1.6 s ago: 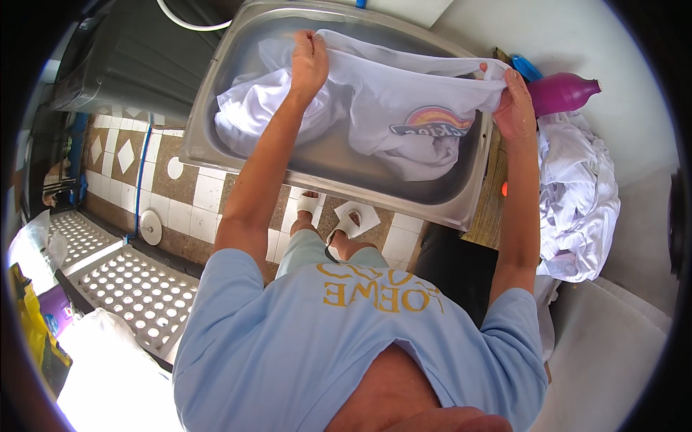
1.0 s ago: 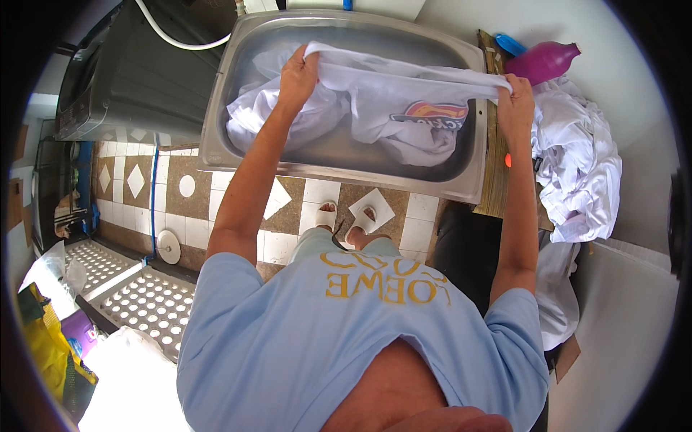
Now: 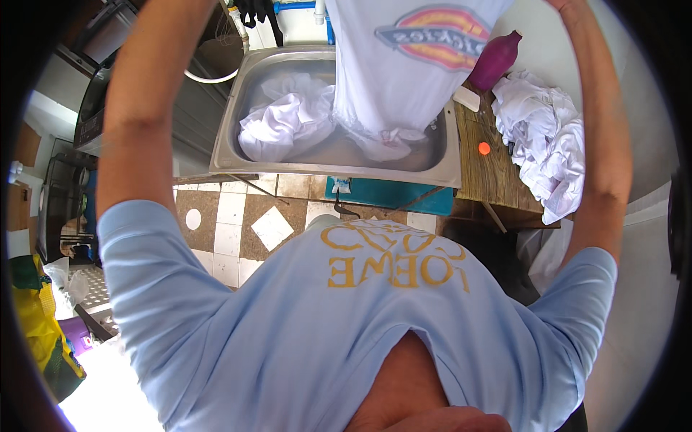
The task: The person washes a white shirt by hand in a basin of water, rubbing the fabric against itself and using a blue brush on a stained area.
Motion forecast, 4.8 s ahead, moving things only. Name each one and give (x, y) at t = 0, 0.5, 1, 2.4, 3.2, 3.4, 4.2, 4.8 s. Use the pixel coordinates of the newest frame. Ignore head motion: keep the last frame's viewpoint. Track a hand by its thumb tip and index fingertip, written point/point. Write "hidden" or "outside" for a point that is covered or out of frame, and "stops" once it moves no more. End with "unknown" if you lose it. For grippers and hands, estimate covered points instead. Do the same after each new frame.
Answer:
white shirt with colorful logo: (402, 67) (399, 66) (396, 66) (369, 137) (369, 128) (372, 134) (364, 115) (367, 118)

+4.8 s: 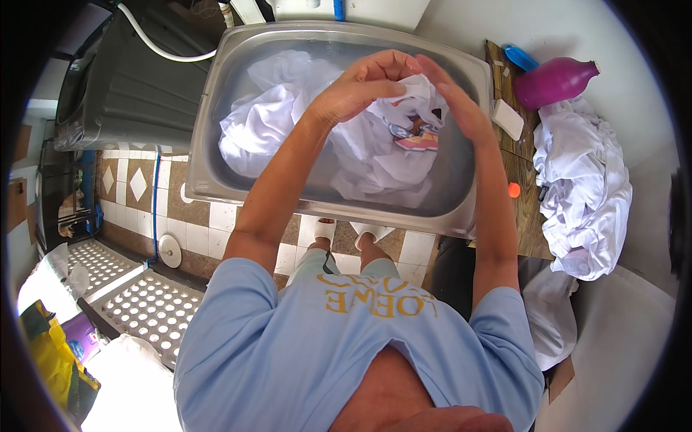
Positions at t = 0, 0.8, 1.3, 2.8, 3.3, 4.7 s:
white shirt with colorful logo: (389, 140) (387, 134) (390, 148) (380, 133) (372, 136) (370, 137)
left hand: (402, 93)/(414, 72) (385, 58)/(387, 68) (423, 65)/(417, 75) (364, 111)/(363, 102) (368, 103)/(353, 94) (420, 86)/(409, 91)
right hand: (433, 98)/(420, 70) (418, 69)/(409, 71) (415, 62)/(396, 65) (446, 77)/(444, 75) (411, 93)/(413, 76) (409, 81)/(398, 81)

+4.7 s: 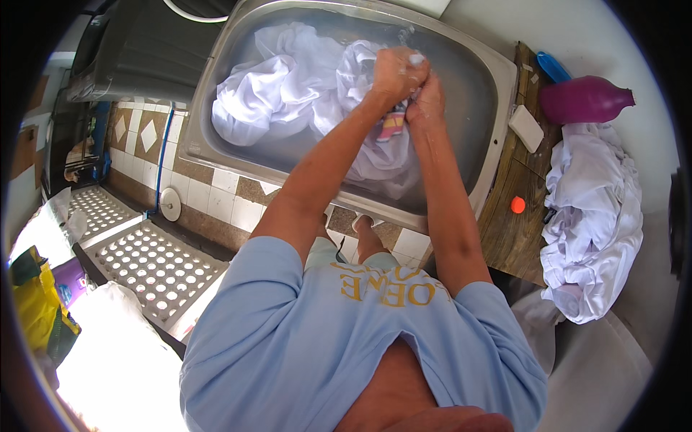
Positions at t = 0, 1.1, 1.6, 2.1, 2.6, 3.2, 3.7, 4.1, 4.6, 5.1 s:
white shirt with colorful logo: (373, 119) (391, 97) (382, 128) (381, 127) (396, 115) (401, 116) (406, 106) (398, 108) (409, 103) (411, 99)
left hand: (435, 74)/(422, 77) (361, 8)/(358, 12) (387, 78)/(388, 62) (444, 85)/(437, 79) (383, 95)/(377, 60) (389, 119)/(386, 80) (435, 97)/(429, 91) (445, 88)/(435, 90) (399, 85)/(386, 59) (373, 80)/(365, 46)
right hand: (425, 66)/(413, 65) (487, 75)/(492, 63) (427, 72)/(435, 58) (437, 61)/(427, 56) (423, 129)/(458, 125) (427, 118)/(420, 116) (440, 95)/(428, 83) (443, 84)/(437, 77) (427, 126)/(434, 129) (454, 100)/(454, 93)

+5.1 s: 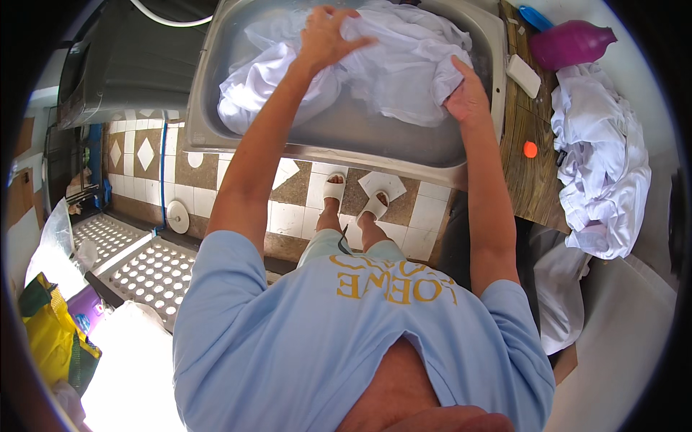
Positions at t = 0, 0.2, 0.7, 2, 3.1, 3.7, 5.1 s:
white shirt with colorful logo: (405, 63) (401, 52) (407, 42) (399, 62) (397, 65) (393, 41) (404, 51)
left hand: (366, 49)/(351, 19) (374, 86)/(374, 48) (447, 73)/(442, 62) (260, 102)/(262, 90) (353, 122)/(352, 85) (417, 76)/(415, 60) outside/(367, 4)
right hand: (448, 57)/(445, 52) (408, 57)/(432, 45) (422, 41)/(404, 34) (424, 58)/(435, 65) (456, 54)/(445, 47) (438, 59)/(421, 56) (480, 75)/(487, 68)

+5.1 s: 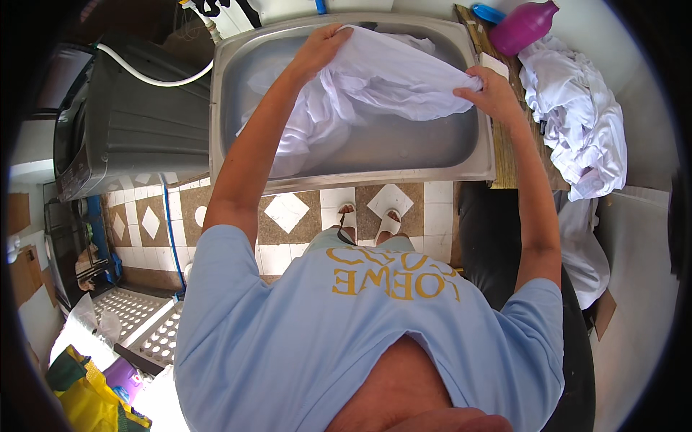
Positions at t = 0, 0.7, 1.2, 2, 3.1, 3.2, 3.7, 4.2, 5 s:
white shirt with colorful logo: (398, 76) (395, 76) (384, 79) (387, 80) (400, 115) (401, 113) (404, 113) (400, 121) (417, 126)
left hand: (353, 33)/(358, 40) (381, 109)/(375, 91) (457, 92)/(446, 92) (383, 106)/(377, 92) (357, 78)/(360, 68) (351, 90)/(356, 80) (360, 124)/(353, 126) (343, 145)/(347, 132) (336, 135)/(325, 126)
right hand: (462, 81)/(466, 73) (455, 68)/(439, 66) (422, 60)/(402, 59) (406, 91)/(405, 76) (431, 78)/(427, 67) (441, 82)/(437, 71) (443, 113)/(453, 115) (460, 109)/(459, 104) (493, 103)/(477, 91)

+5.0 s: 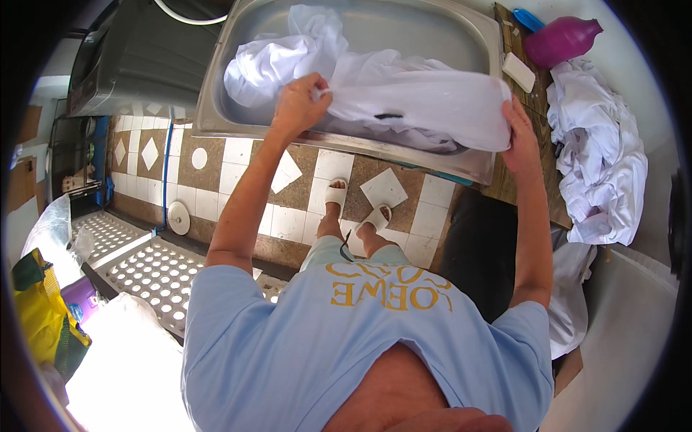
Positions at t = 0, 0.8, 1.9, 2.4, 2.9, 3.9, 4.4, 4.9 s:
white shirt with colorful logo: (416, 103) (416, 58) (423, 53) (440, 39) (460, 24) (428, 67) (421, 76) (409, 72)
left hand: (329, 94)/(321, 83) outside outside unknown
right hand: (508, 101)/(495, 86) outside outside unknown

